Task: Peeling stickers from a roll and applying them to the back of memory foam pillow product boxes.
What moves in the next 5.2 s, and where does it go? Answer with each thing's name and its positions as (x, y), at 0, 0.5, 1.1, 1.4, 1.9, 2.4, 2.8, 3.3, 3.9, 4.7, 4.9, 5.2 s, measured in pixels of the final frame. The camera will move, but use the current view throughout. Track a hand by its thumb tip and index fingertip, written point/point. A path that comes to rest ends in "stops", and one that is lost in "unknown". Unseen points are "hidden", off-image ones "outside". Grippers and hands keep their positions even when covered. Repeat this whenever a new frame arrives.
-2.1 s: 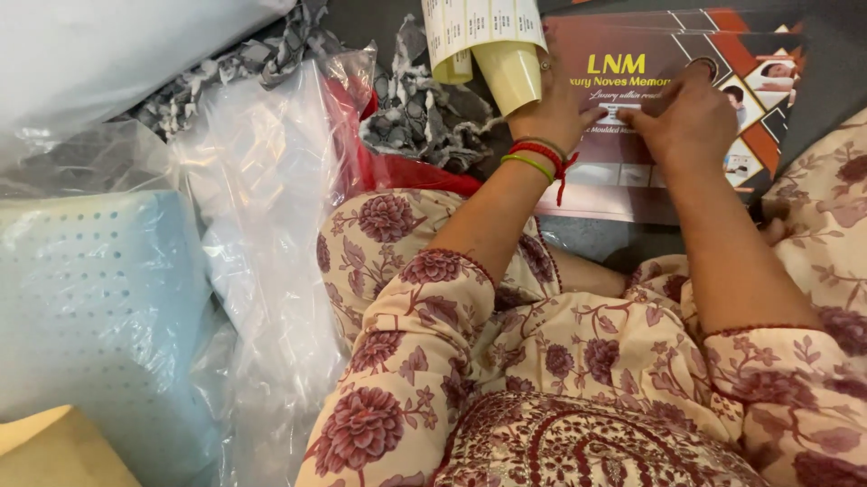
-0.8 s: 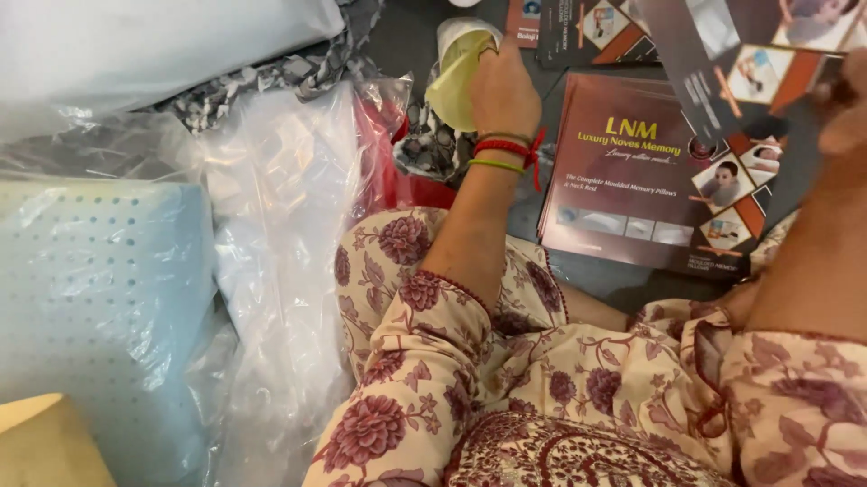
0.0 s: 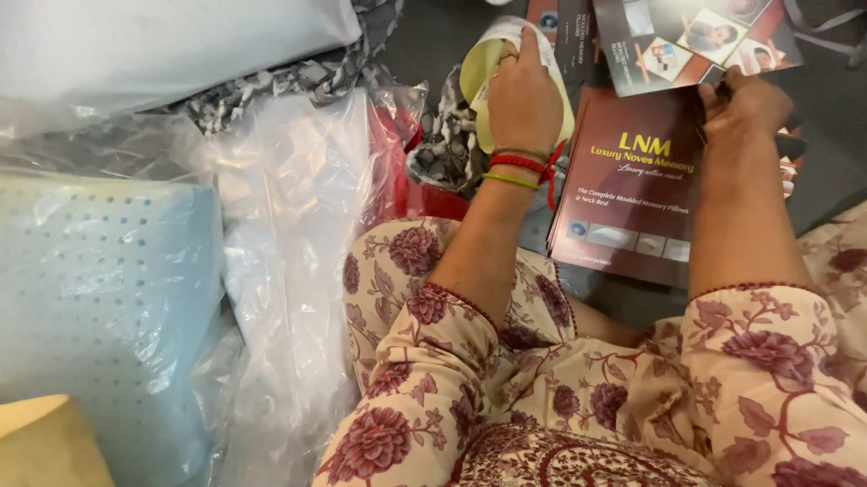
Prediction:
yellow sticker backing strip: (499, 68) (508, 61) (611, 81) (696, 167) (705, 197) (721, 180) (715, 184) (712, 186) (736, 188) (709, 189) (703, 192) (709, 205)
maroon LNM product card: (698, 38) (671, 29) (712, 62) stops
left hand: (537, 71)/(526, 23) (534, 78)/(538, 27) (600, 80)/(577, 5) (673, 156)/(662, 52) (674, 174)/(706, 90) (679, 177)/(709, 108) (689, 183)/(709, 116) (689, 195)/(717, 118) (698, 195)/(723, 124) (692, 200)/(707, 127) (688, 198)/(710, 130) (672, 187)/(714, 188)
right hand: (733, 70)/(737, 68) (704, 58)/(701, 58) (727, 85)/(728, 76) (716, 170)/(744, 155) (737, 177)/(756, 174) (767, 187)/(784, 184) (735, 185)/(749, 182) (732, 189)/(747, 186) (734, 192)/(761, 196) (737, 194)/(751, 199) (735, 195)/(750, 194) (776, 176)/(780, 185)

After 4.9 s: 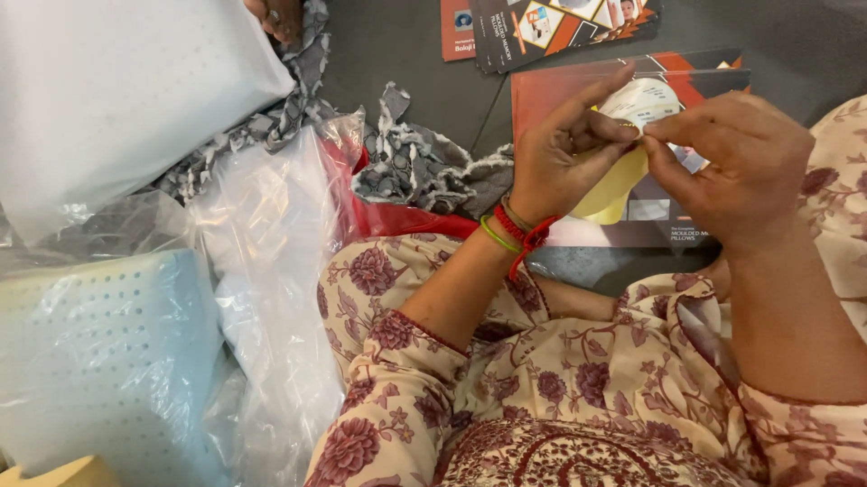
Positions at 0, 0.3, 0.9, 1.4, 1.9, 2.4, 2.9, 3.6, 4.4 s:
yellow sticker backing strip: (629, 141) (644, 151) (647, 133) (607, 122) (482, 80) (489, 103) (483, 95) (489, 85) (436, 28)
small white label sticker: hidden (690, 100) (671, 80) (711, 68) (608, 150) (609, 146) (609, 144) (612, 142) hidden
left hand: (625, 149)/(622, 77) (607, 142)/(640, 134) (593, 131)/(635, 102) (566, 105)/(603, 64) (560, 119)/(535, 60) (595, 139)/(548, 70) (595, 143)/(544, 70) (596, 143)/(538, 75) (429, 30)/(425, 6)
right hand: (654, 137)/(663, 134) (697, 106)/(703, 115) (697, 97)/(702, 93) (741, 109)/(747, 110) (631, 146)/(627, 144) (628, 140)/(630, 140) (621, 141)/(643, 141) (695, 113)/(751, 89) unknown

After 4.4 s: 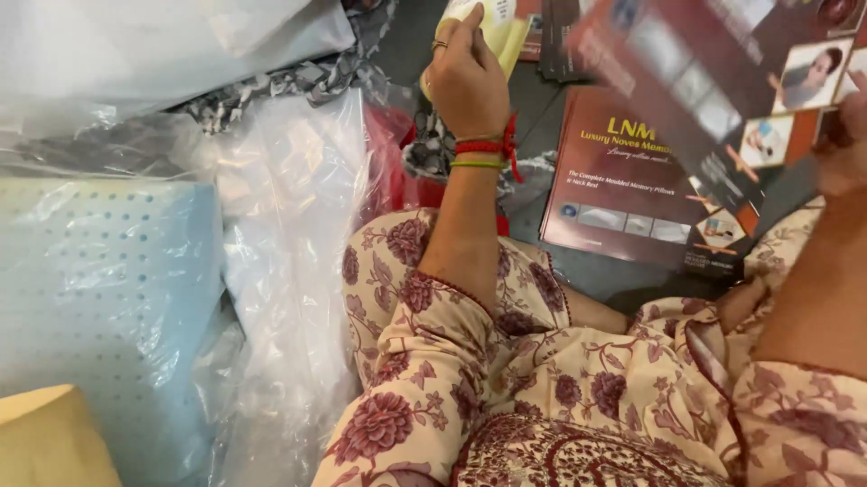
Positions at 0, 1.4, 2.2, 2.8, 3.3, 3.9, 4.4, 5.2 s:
yellow sticker backing strip: (488, 30) (632, 159) (632, 137) (617, 169) (618, 180) (638, 154) (632, 169) (608, 132)
small white label sticker: hidden hidden hidden hidden hidden (704, 126) (685, 102) (723, 102)
left hand: (481, 30)/(482, 6) (632, 145)/(608, 70) (631, 142)/(618, 74) (630, 142)/(617, 67) (632, 151)/(630, 65) (620, 141)/(662, 111) (616, 154)/(647, 108) (589, 119)/(622, 70)

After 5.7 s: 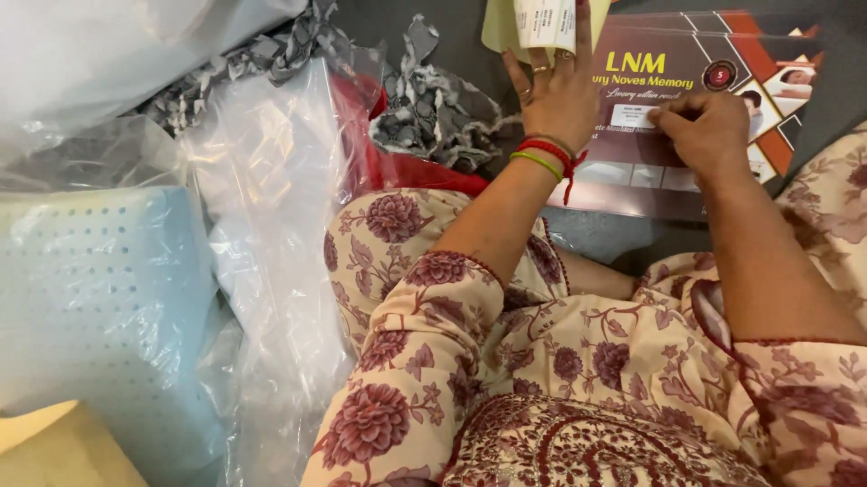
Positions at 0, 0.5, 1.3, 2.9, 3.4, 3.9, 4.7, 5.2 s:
yellow sticker backing strip: (542, 24) (548, 30) (543, 12) outside (543, 5) (537, 11) (524, 0) outside
maroon LNM product card: (677, 129) (677, 129) (677, 129) (677, 129) (677, 129) (677, 129) (677, 129) (644, 65)
left hand: (587, 83)/(576, 8) (619, 106)/(578, 16) (611, 117)/(564, 21) (597, 114)/(553, 11) (604, 112)/(554, 10) (604, 113)/(541, 8) (581, 59)/outside outside
right hand: (652, 114)/(657, 115) (646, 112)/(657, 111) (665, 102)/(723, 70) unknown

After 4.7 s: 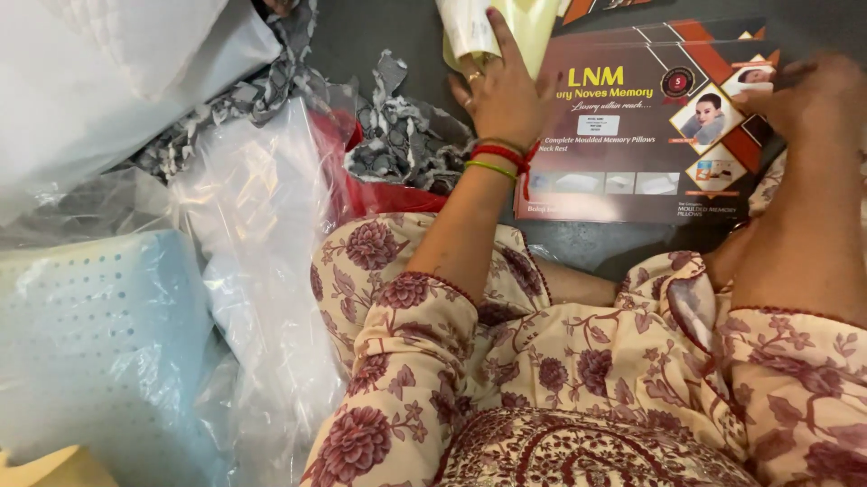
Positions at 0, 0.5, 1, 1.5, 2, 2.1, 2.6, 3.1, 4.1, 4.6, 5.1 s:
yellow sticker backing strip: (496, 32) (417, 39) (378, 18) (376, 6) (385, 12) (387, 14) (381, 18) (616, 69) (664, 89) (667, 104) (648, 115)
maroon LNM product card: (637, 133) (614, 92) (585, 41) outside outside stops
left hand: (556, 80)/(488, 12) outside outside outside outside outside (370, 7)/outside (623, 93)/(634, 18) (604, 93)/(578, 20) (610, 103)/(605, 75) (614, 114)/(615, 103)

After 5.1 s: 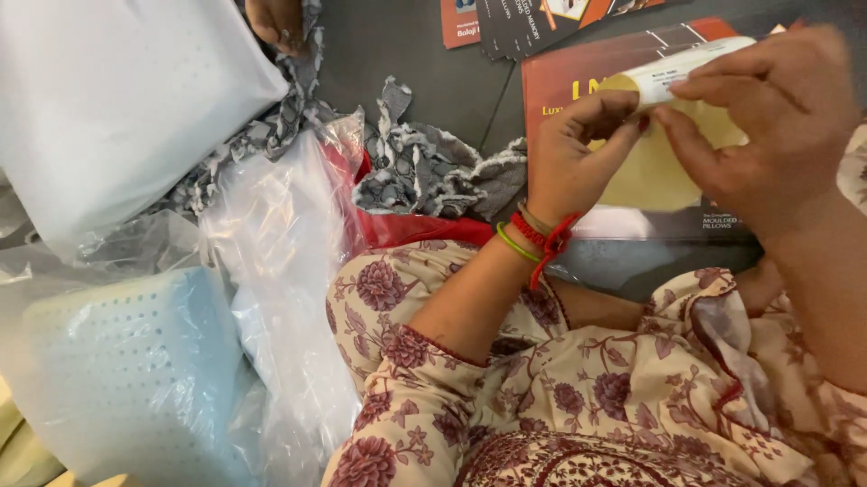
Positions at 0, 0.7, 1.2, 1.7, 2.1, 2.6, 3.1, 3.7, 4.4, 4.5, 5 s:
yellow sticker backing strip: (671, 122) (645, 163) (660, 153) (661, 166) (681, 128) (428, 49) (576, 49) (585, 51) (590, 52) (595, 48) (595, 37)
small white label sticker: hidden hidden (745, 35) (678, 61) (681, 75) (657, 102) (612, 125) (612, 123) (619, 127) stops
left hand: (635, 122)/(636, 109) (645, 135)/(653, 126) (627, 141)/(674, 96) (624, 137)/(646, 75) (623, 138)/(647, 87) (523, 50)/(439, 15) (584, 94)/(522, 30) (604, 116)/(527, 39) (608, 124)/(529, 43) (610, 124)/(529, 44) (620, 124)/(532, 40)
right hand: (680, 106)/(696, 96) (674, 117)/(686, 110) (786, 50)/(776, 43) (723, 76)/(724, 63) (727, 74)/(741, 66) (697, 87)/(696, 84) (641, 120)/(644, 117) (639, 119)/(652, 115) (637, 134)/(691, 122) (648, 133)/(697, 120) (787, 98)/(828, 83)

